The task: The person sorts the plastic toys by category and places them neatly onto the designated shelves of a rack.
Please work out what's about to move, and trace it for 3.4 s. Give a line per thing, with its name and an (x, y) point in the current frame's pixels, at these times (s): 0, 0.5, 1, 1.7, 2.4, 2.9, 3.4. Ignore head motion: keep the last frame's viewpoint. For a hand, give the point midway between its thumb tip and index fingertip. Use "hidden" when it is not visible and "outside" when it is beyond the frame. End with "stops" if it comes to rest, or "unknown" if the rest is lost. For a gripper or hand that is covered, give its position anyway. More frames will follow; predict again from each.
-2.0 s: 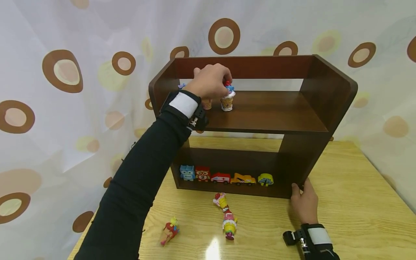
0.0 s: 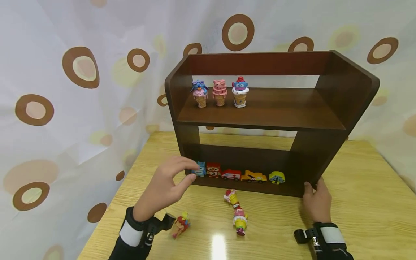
green alien ice-cream toy in red: (181, 225) (181, 225) (186, 222) (194, 205) (209, 161) (236, 118) (256, 88)
left hand: (204, 171) (197, 205) (195, 216) (204, 198) (219, 154) (243, 115) (261, 87)

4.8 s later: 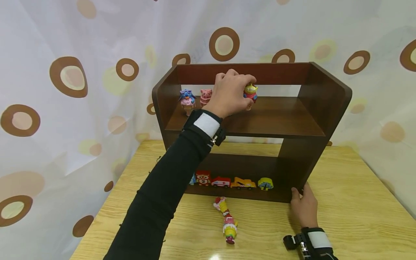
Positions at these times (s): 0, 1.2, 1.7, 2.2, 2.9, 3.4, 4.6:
left hand: (257, 93) (254, 95) (259, 85) (263, 156) (245, 228) (236, 234) (231, 227)

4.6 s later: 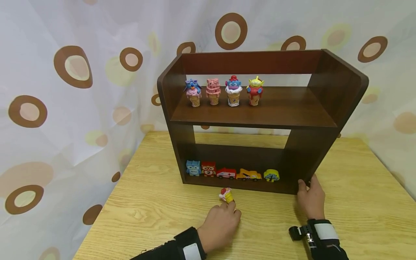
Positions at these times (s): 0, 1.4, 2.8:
pink bear ice-cream toy with yellow cone: hidden (257, 170) (285, 84)
left hand: (236, 217) (268, 166) (291, 74)

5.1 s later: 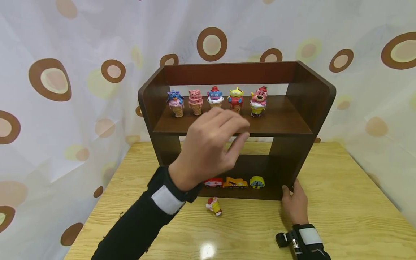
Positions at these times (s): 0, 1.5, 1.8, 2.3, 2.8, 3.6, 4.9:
small pink and white ice-cream toy with strawberry: (214, 206) (218, 210) (222, 211) (226, 216) (245, 190) (291, 101) (293, 101)
left hand: (251, 131) (222, 203) (230, 209) (232, 211) (253, 187) (293, 100) (290, 102)

